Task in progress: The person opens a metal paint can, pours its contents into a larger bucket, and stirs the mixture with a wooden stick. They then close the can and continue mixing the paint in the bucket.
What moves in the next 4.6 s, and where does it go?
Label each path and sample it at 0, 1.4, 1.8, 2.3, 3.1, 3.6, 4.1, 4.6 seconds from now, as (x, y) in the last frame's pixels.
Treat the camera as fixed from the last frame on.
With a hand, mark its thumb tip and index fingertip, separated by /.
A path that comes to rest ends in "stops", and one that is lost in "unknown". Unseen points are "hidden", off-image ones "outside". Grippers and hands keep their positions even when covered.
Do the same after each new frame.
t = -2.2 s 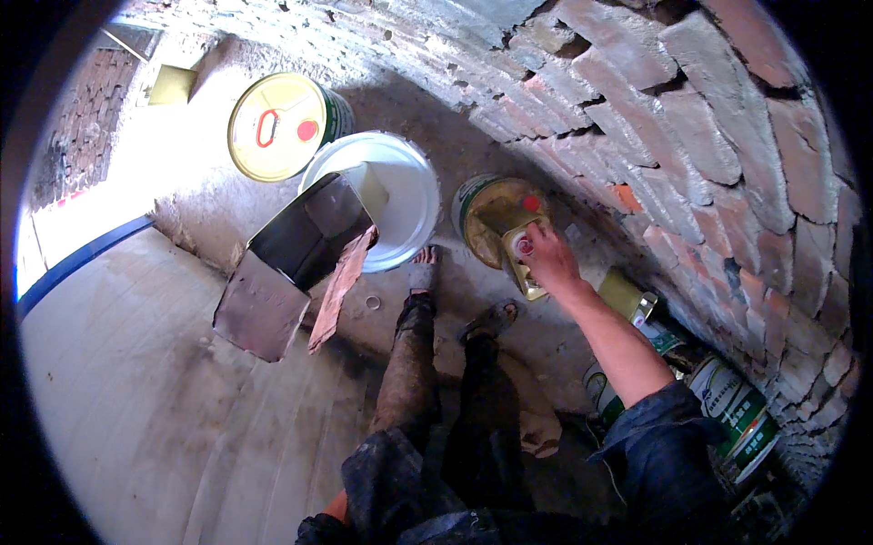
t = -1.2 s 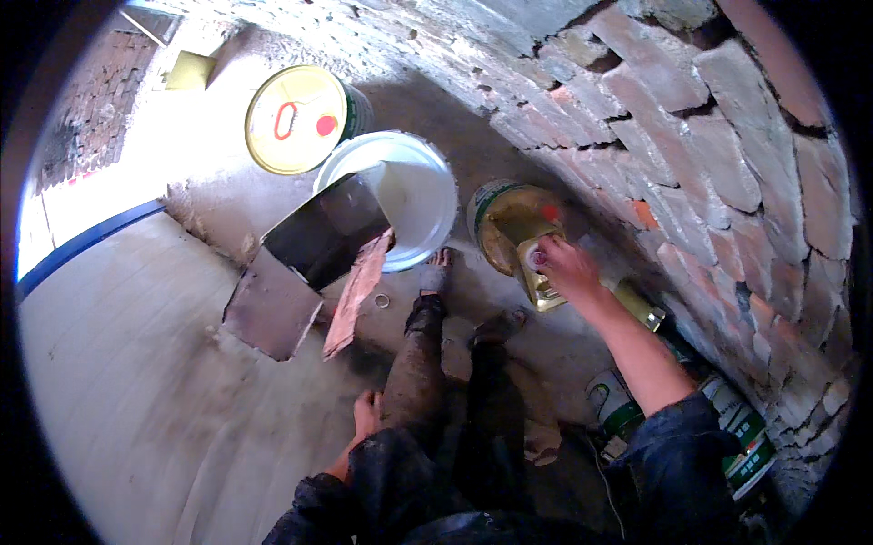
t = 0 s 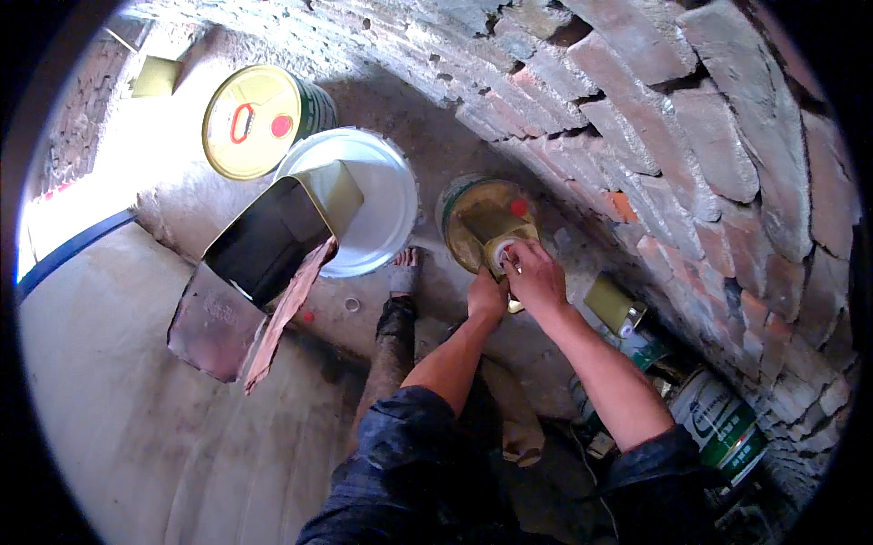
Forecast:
gold rectangular metal can: (499, 245) (512, 256) (508, 255) (511, 251) (509, 254) (510, 291) (526, 407) (490, 413)
white plastic inner plug: hidden hidden hidden (508, 253) (508, 253) (499, 293) (522, 419) (517, 449)
round outer can cap: (506, 253) (601, 276) (592, 305) hidden hidden hidden hidden hidden
red round spout seal: hidden (512, 253) (522, 266) (534, 281) hidden hidden hidden hidden
left hand: (512, 279)/(491, 274) (508, 274)/(483, 257) (506, 268)/(510, 248) (527, 283)/(522, 283) (519, 300)/(520, 277) (539, 333)/(531, 318) (558, 450)/(552, 431) (533, 465)/(537, 442)
right hand: (512, 261)/(516, 252) (585, 285)/(586, 284) (598, 308)/(603, 311) (576, 299)/(561, 298) (598, 290)/(591, 294) (576, 331)/(560, 332) (588, 414)/(576, 410) (534, 435)/(527, 421)

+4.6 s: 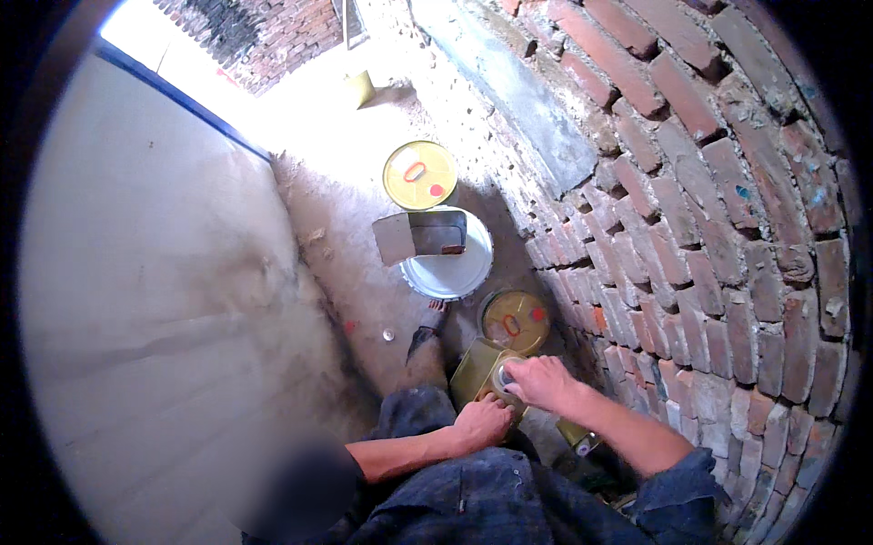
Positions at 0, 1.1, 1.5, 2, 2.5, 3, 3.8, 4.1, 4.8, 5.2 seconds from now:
gold rectangular metal can: (487, 379) (501, 383) (510, 382) (495, 380) (467, 362) (419, 344) (418, 337) (417, 334) (424, 330) (423, 331)
wooden stirring stick: (452, 249) (452, 249) (452, 249) (452, 249) (452, 249) (452, 249) (452, 249) (445, 246) (473, 251) (534, 255)
white plastic inner plug: (506, 375) (525, 397) (531, 399) (575, 379) (582, 288) (544, 268) (490, 240) (473, 250) (530, 273) (627, 312)
left hand: (499, 431)/(507, 415) (505, 437)/(511, 429) (506, 437)/(511, 431) (508, 417)/(501, 404) (484, 398)/(477, 389) (438, 380)/(431, 374) (431, 375)/(426, 368) stops
right hand: (515, 381)/(513, 371) (529, 407)/(537, 393) (530, 411)/(541, 402) (571, 383)/(572, 381) (575, 300)/(576, 296) unknown

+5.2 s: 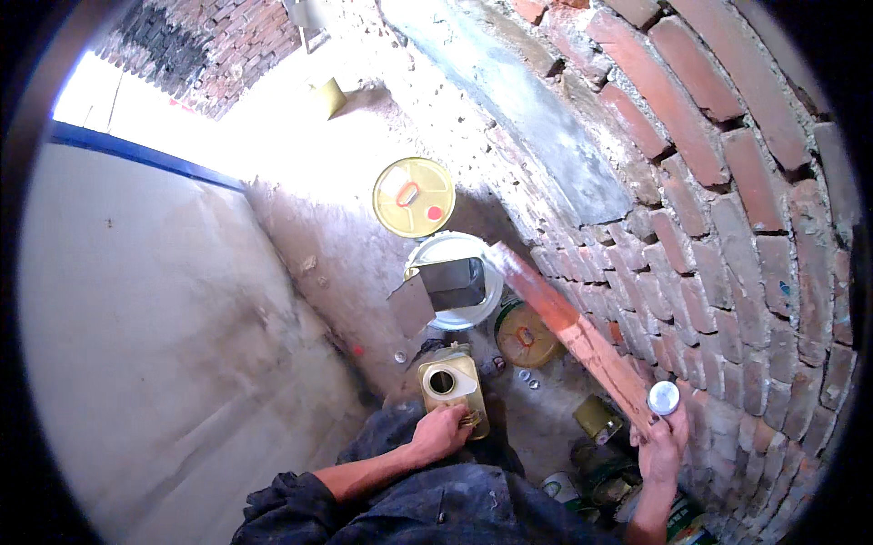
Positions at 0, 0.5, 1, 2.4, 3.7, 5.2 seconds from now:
gold rectangular metal can: (453, 390) (441, 395) (433, 394) (498, 345) (532, 343) (529, 338)
wooden stirring stick: (573, 334) (501, 273) (490, 278) (493, 277) (483, 239) (481, 236)
white plastic inner plug: (663, 398) (535, 314) (500, 339) (584, 399) (626, 408) (629, 405)
left hand: (470, 427)/(463, 419) (456, 434)/(453, 421) (448, 436)/(444, 423) (521, 366)/(505, 366) (487, 321)/(487, 333) (480, 312)/(484, 326)
right hand: (653, 418)/(660, 384) (522, 318)/(532, 314) (486, 343)/(500, 337) (580, 391)/(579, 390) (619, 399)/(620, 402) (626, 398)/(628, 397)

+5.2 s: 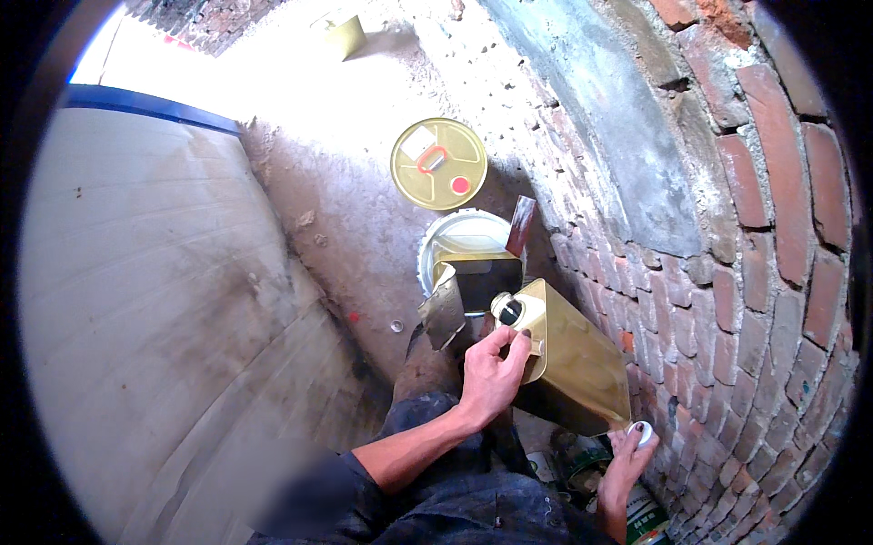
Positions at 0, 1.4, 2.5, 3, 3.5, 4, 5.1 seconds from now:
left hand: (524, 335)/(524, 347) (517, 336)/(518, 349) (515, 330)/(517, 350) (514, 331)/(515, 354) (510, 333)/(514, 351) stops

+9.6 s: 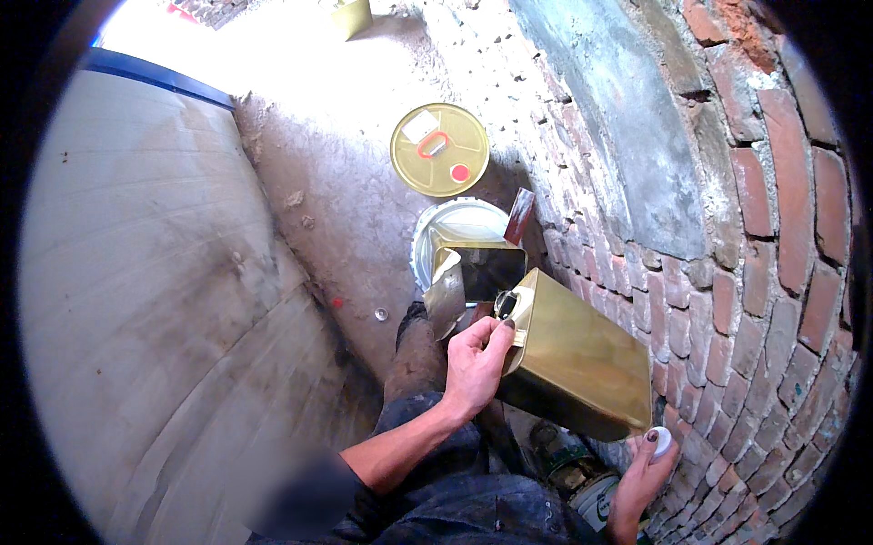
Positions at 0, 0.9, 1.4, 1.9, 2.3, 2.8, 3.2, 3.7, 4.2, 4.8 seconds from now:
gold rectangular metal can: (573, 357) (572, 359) (572, 358) (573, 358) (575, 356) (571, 359) (556, 356) (557, 375) (554, 400) (551, 401)
wooden stirring stick: (518, 218) (517, 218) (517, 218) (518, 217) (519, 217) (522, 221) (529, 227) (531, 237) (524, 229) (531, 237)
white plastic inner plug: (657, 441) (657, 442) (657, 441) (659, 440) (661, 439) (652, 441) (604, 445) (563, 444) hidden hidden
left hand: (508, 325)/(513, 343) (505, 327)/(510, 343) (507, 325)/(511, 342) (507, 324)/(513, 341) (508, 325)/(514, 340) (513, 329)/(518, 347) (575, 374)/(561, 376) (584, 414)/(561, 396) (580, 449)/(566, 432) (570, 453)/(562, 438)
right hand: (657, 434)/(653, 435) (656, 436)/(652, 436) (656, 435)/(653, 436) (657, 434)/(653, 435) (659, 433)/(656, 434) (651, 435)/(647, 435) (606, 440)/(599, 435) (568, 439)/(554, 434) (533, 423)/(525, 418) (574, 426)/(567, 415)

